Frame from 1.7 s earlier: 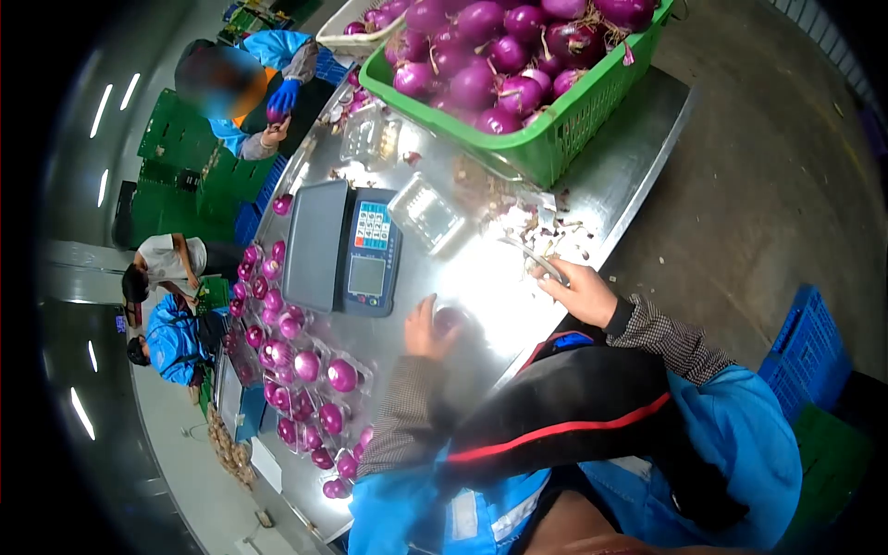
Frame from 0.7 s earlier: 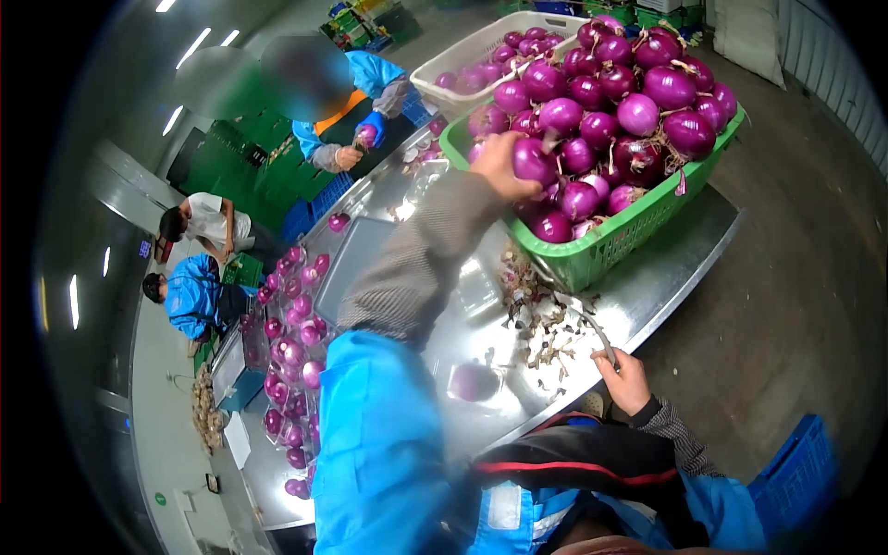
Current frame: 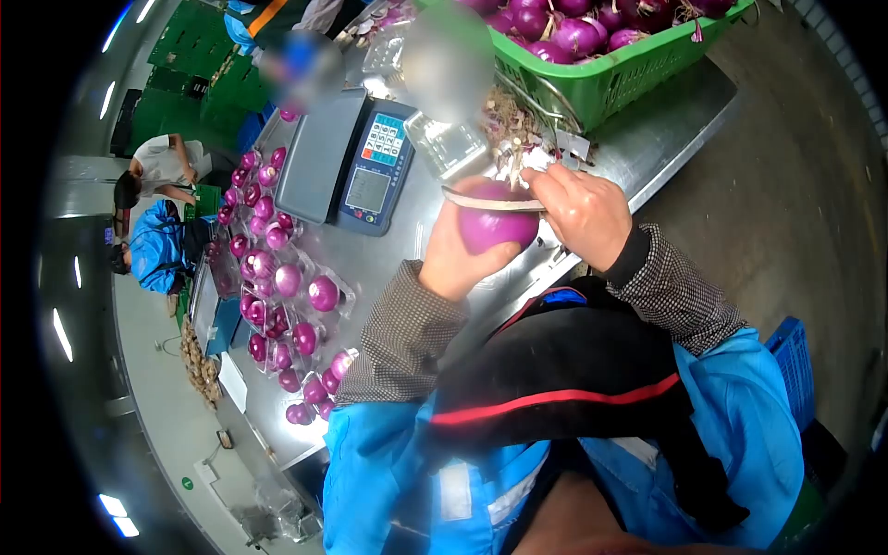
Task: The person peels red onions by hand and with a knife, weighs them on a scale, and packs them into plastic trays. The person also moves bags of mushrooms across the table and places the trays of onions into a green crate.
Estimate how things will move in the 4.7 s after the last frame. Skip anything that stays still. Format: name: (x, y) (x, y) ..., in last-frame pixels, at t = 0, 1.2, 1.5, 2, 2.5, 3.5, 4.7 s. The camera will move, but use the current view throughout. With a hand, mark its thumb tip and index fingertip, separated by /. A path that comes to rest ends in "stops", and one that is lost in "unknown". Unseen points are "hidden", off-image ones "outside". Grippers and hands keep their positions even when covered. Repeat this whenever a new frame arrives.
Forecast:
curved paring knife: (511, 205) (569, 175) (559, 169) (573, 172) (541, 178) (503, 237) (383, 241)
dark red onion: (465, 237) (465, 237) (465, 237) (465, 237) (465, 237) hidden (332, 294)
bright purple onion: (497, 218) (529, 193) (516, 198) (512, 231) (509, 236) (502, 263) (322, 250)
clear plastic tray: (485, 210) (485, 210) (485, 210) (485, 210) (485, 210) (436, 269) (324, 277)
left hand: (520, 248)/(488, 182) (522, 186)/(523, 180) (532, 220)/(507, 169) (515, 245)/(515, 204) (530, 263)/(501, 206) (448, 264)/(447, 233) (303, 304)/(308, 296)
right hand: (555, 202)/(535, 179) (555, 191)/(553, 160) (558, 192)/(557, 192) (587, 194)/(573, 175) (544, 201)/(534, 197) (490, 273)/(498, 242) (388, 268)/(387, 260)

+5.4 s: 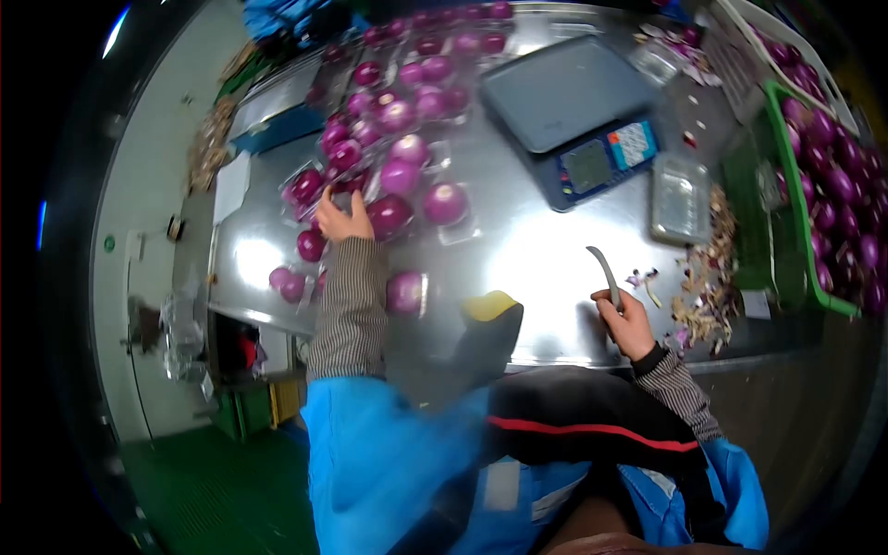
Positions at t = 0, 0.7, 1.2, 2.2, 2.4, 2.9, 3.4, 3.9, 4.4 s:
curved paring knife: (610, 282) (719, 332) (719, 324) (757, 351) (773, 355) (780, 348) (767, 355) (781, 339) (770, 342)
clear plastic tray: (680, 198) (689, 198) (650, 317) (696, 348) stops
deep purple onion: hidden hidden hidden (819, 256) (847, 257) (778, 340) (771, 353) (774, 350) (758, 339)
left hand: (355, 193)/(330, 188) (678, 237)/(675, 224) (647, 331)/(654, 316) (811, 274)/(815, 241) (843, 269)/(851, 232) (768, 372)/(785, 307) (755, 374)/(787, 325) (756, 363)/(794, 333) (773, 309)/(752, 323)
right hand: (600, 306)/(595, 301) (704, 343)/(699, 340) (710, 336)/(705, 332) (752, 357)/(748, 354) (768, 361)/(764, 355) (782, 368)/(795, 351) (766, 372)/(784, 352) (769, 357)/(770, 346) (766, 355)/(768, 330)

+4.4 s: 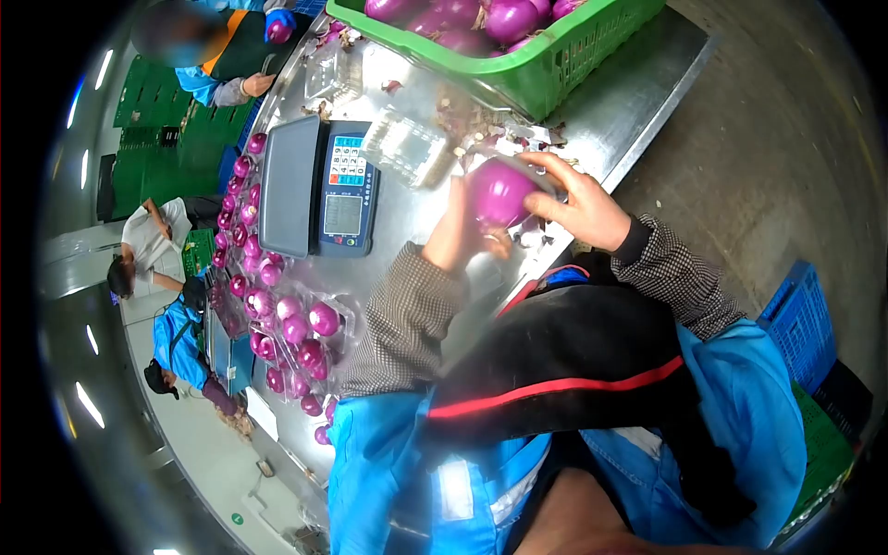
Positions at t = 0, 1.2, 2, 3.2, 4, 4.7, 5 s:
curved paring knife: (530, 169) (525, 186) (572, 177) (498, 198) (535, 163) (532, 160) (519, 166)
deep purple onion: (502, 193) (474, 240) (469, 276) stops
glossy magenta onion: (512, 18) (512, 18) (527, 8) (474, 226) (467, 196) (506, 196) (485, 195)
left hand: (454, 170)/(504, 175) (492, 269)/(469, 214) (509, 26)/outside (491, 264)/(457, 185) (491, 226)/(445, 159) (503, 233)/(503, 165) (486, 217)/(483, 171)
right hand: (526, 195)/(524, 159) (538, 205)/(532, 179) (579, 186)/(574, 170) (535, 193)/(509, 160) (514, 215)/(514, 189) (518, 183)/(507, 166) (511, 195)/(502, 172)

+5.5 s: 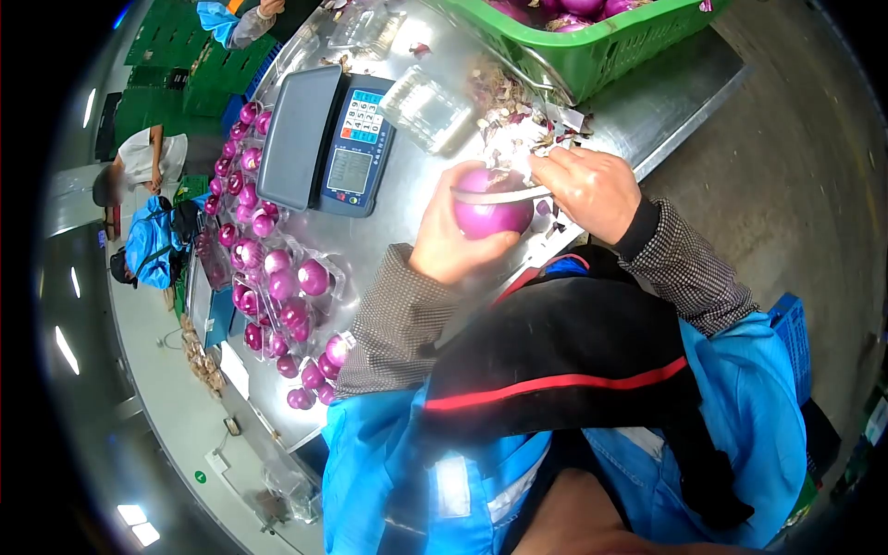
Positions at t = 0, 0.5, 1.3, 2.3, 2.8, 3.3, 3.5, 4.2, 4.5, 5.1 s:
curved paring knife: (513, 196) (590, 150) (571, 149) (507, 165) (483, 177) (468, 185) (432, 181) (417, 230) (414, 230) (469, 199)
clear plastic tray: hidden hidden hidden (478, 244) (461, 244) (452, 252) (403, 268) (217, 304) (223, 295) (217, 292)
deep purple onion: (476, 250) (476, 250) (476, 250) (476, 250) (476, 250) (472, 262) (427, 277) (227, 302) (230, 292) (221, 293)
glossy magenta onion: (493, 205) (450, 196) (486, 194) (486, 198) (433, 225) (431, 237) (379, 256) (207, 302) (214, 294) (208, 291)
left hand: (519, 241)/(484, 163) (478, 234)/(450, 161) (503, 237)/(462, 163) (465, 194)/(493, 189) (471, 284)/(469, 255) (453, 274)/(456, 270) (402, 281)/(411, 270) (233, 317)/(234, 312) (235, 301)/(240, 302) (427, 139)/(420, 129)
right hand: (551, 182)/(539, 166) (607, 163)/(599, 144) (590, 167)/(579, 148) (516, 220)/(498, 165) (464, 233)/(460, 198) (479, 203)/(475, 190) (438, 209)/(437, 197) (424, 251)/(424, 245) (421, 249)/(424, 244) (467, 221)/(472, 216)

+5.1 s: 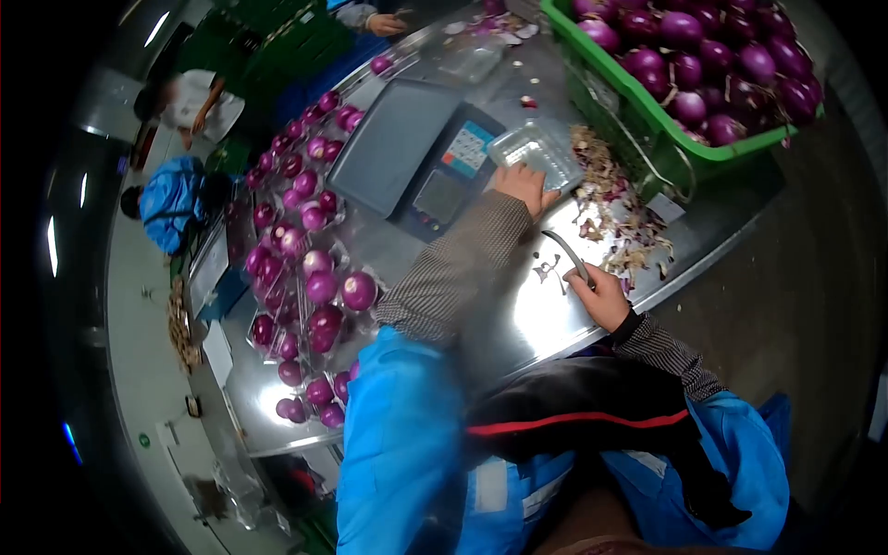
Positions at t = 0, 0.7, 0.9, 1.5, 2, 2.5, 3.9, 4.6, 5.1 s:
curved paring knife: (576, 259) (622, 266) (627, 258) (665, 237) (669, 241) (674, 243) (666, 230) (674, 201) (647, 252)
clear plastic tray: (536, 157) (529, 224) (526, 293) (587, 278) stops
large red onion: hidden (602, 39) (602, 39) (617, 37) (611, 5) (640, 18) (618, 235) (649, 233) (608, 248)
left hand: (546, 193)/(539, 181) (551, 227)/(539, 227) (532, 300)/(530, 290) (606, 55)/(613, 18) (610, 60)/(615, 22) (651, 6)/outside (645, 259)/(605, 198) (640, 271)/(661, 202) (620, 266)/(594, 215)
right hand: (572, 279)/(572, 276) (620, 281)/(619, 280) (628, 278)/(624, 271) (664, 248)/(659, 248) (671, 252)/(668, 251) (672, 249)/(670, 249) (671, 251)/(674, 219) (681, 217)/(649, 208) (663, 263)/(661, 234)

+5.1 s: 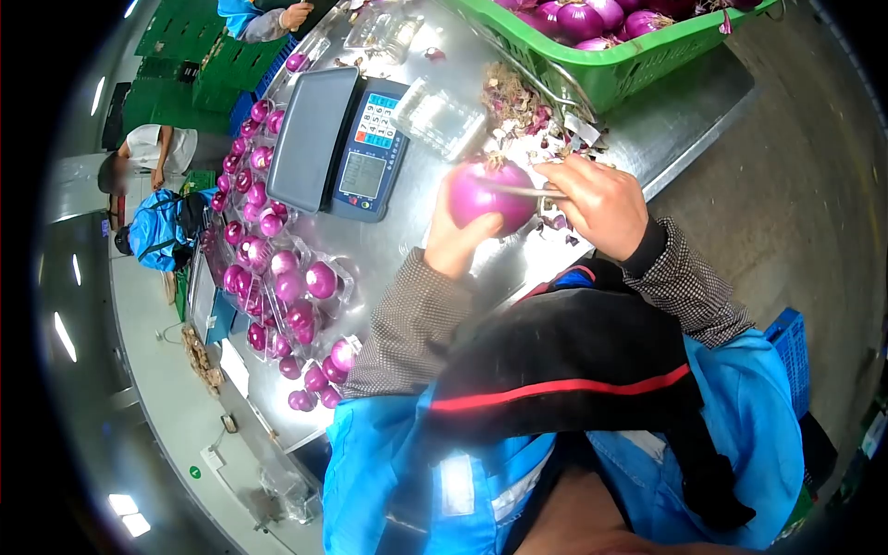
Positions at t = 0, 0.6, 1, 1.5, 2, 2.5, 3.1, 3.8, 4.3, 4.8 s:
curved paring knife: (533, 191) (559, 173) (524, 204) (556, 163) (566, 154) (511, 219) (551, 188) (610, 165) (543, 141) (533, 192)
large red onion: (490, 197) (507, 238) (498, 226) (500, 212) (482, 197) (465, 258) (451, 267) (451, 267) (451, 267) hidden
red onion with dry stem: hidden hidden hidden hidden hidden hidden outside outside (492, 126) (482, 209)
left hand: (497, 216)/(473, 164) (498, 267)/(499, 188) (464, 241)/(502, 186) (500, 250)/(483, 165) (509, 226)/(456, 160) (475, 279)/(453, 231) (453, 54)/(441, 15) outside (446, 125)/(493, 97) (470, 223)/(465, 161)
right hand: (559, 200)/(545, 167) (585, 184)/(570, 163) (556, 200)/(540, 178) (563, 176)/(552, 159) (569, 178)/(568, 154) (498, 232)/(499, 220) (551, 205)/(554, 204) (614, 182)/(615, 180) (579, 148)/(563, 118) (565, 193)/(541, 159)

